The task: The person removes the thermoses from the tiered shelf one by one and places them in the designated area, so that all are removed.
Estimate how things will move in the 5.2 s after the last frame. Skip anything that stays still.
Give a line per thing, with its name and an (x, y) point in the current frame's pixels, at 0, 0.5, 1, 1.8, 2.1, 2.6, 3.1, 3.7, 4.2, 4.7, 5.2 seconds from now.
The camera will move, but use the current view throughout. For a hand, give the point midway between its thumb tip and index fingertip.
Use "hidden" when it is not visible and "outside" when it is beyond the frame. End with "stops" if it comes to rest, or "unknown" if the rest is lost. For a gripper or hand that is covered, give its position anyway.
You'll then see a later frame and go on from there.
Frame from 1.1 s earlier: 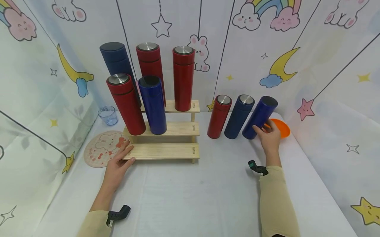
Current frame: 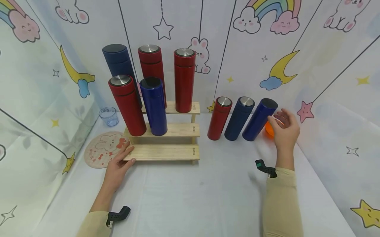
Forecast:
right hand: (278, 111) (280, 105) (259, 106) (214, 109) (200, 111) (183, 113) (171, 114) (161, 112) stops

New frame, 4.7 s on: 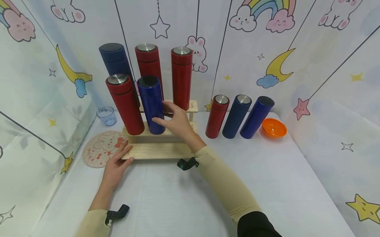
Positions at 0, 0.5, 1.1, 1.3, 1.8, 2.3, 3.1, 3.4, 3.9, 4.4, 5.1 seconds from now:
glossy blue thermos with black top: (153, 105) (153, 106) (156, 107) (161, 107) (173, 107) (184, 109) (206, 111) (214, 114) (220, 121) (220, 126) (219, 131)
right hand: (156, 110) (156, 111) (160, 112) (165, 112) (176, 113) (187, 114) (209, 117) (217, 119) (224, 126) (224, 132) (222, 135)

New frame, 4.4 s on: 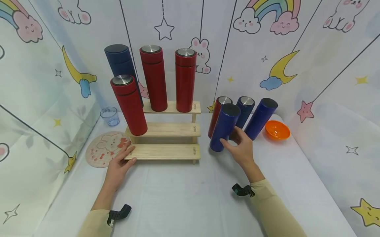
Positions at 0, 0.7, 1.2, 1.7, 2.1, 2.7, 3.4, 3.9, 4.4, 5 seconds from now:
right hand: (227, 133) (225, 137) (224, 137) (225, 138) (225, 138) (238, 121) (229, 102) (209, 99) (181, 101) (161, 103)

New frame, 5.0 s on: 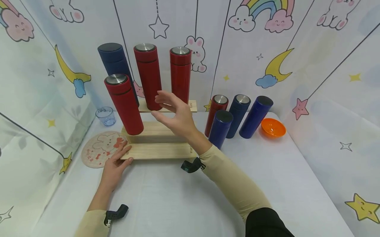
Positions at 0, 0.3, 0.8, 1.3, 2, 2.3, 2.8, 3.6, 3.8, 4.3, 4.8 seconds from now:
red thermos with silver top: (125, 105) (125, 105) (125, 105) (125, 105) (123, 105) (123, 105) (129, 104) (153, 114) (160, 116) (179, 118) (199, 120)
right hand: (156, 102) (148, 103) (138, 105) (130, 106) (127, 107) (127, 107) (133, 106) (155, 116) (163, 118) (180, 121) (201, 125)

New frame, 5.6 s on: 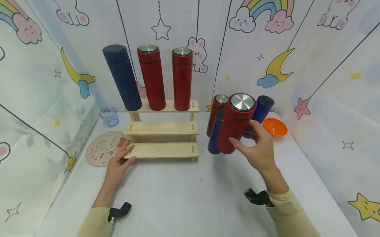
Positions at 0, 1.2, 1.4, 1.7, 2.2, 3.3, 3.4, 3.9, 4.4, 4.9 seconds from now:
red thermos with silver top: (235, 124) (248, 127) (245, 129) (243, 130) (243, 131) (249, 122) stops
right hand: (237, 129) (250, 128) (248, 130) (247, 132) (246, 132) (263, 113) (263, 110) (259, 96) (230, 87) (212, 82)

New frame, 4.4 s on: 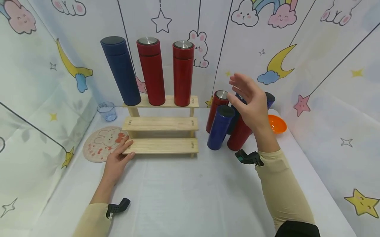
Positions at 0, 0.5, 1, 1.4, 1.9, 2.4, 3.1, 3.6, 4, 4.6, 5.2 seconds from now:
red thermos with silver top: (183, 74) (183, 74) (183, 74) (183, 74) (182, 75) (183, 74) (184, 74) (187, 76) (189, 82) (200, 100) (217, 109)
right hand: (232, 83) (214, 77) (198, 70) (190, 69) (185, 71) (184, 73) (185, 73) (188, 76) (191, 83) (203, 101) (220, 112)

